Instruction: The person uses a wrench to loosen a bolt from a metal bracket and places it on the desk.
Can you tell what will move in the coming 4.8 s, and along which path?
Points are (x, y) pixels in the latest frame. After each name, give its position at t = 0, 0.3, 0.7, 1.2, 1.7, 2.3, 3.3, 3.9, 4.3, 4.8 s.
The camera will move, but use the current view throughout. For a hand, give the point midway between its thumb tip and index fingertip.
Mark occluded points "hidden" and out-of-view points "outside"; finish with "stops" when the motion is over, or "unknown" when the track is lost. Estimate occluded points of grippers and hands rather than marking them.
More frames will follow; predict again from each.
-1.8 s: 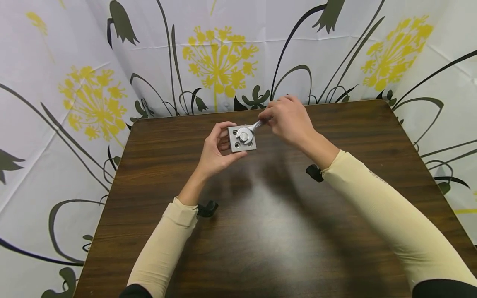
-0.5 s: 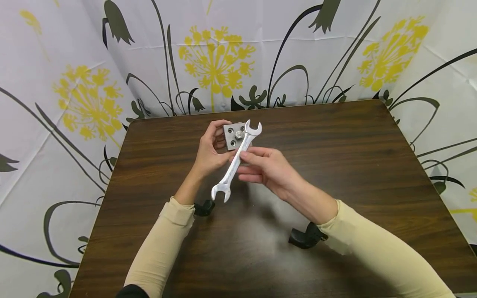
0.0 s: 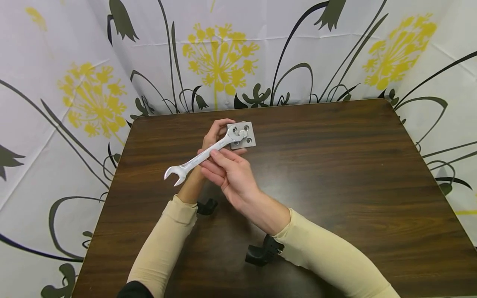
silver open-end wrench: (206, 154) (204, 156) (210, 159) (228, 167) (253, 167) (268, 141) (294, 146) (296, 176) stops
right hand: (201, 149) (199, 151) (205, 155) (217, 159) (239, 158) (252, 142) (278, 145) (284, 172) stops

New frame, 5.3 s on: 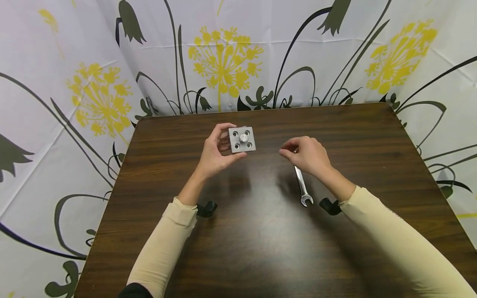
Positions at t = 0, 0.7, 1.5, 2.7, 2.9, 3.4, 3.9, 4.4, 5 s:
right hand: (270, 152) (236, 137) (235, 139) stops

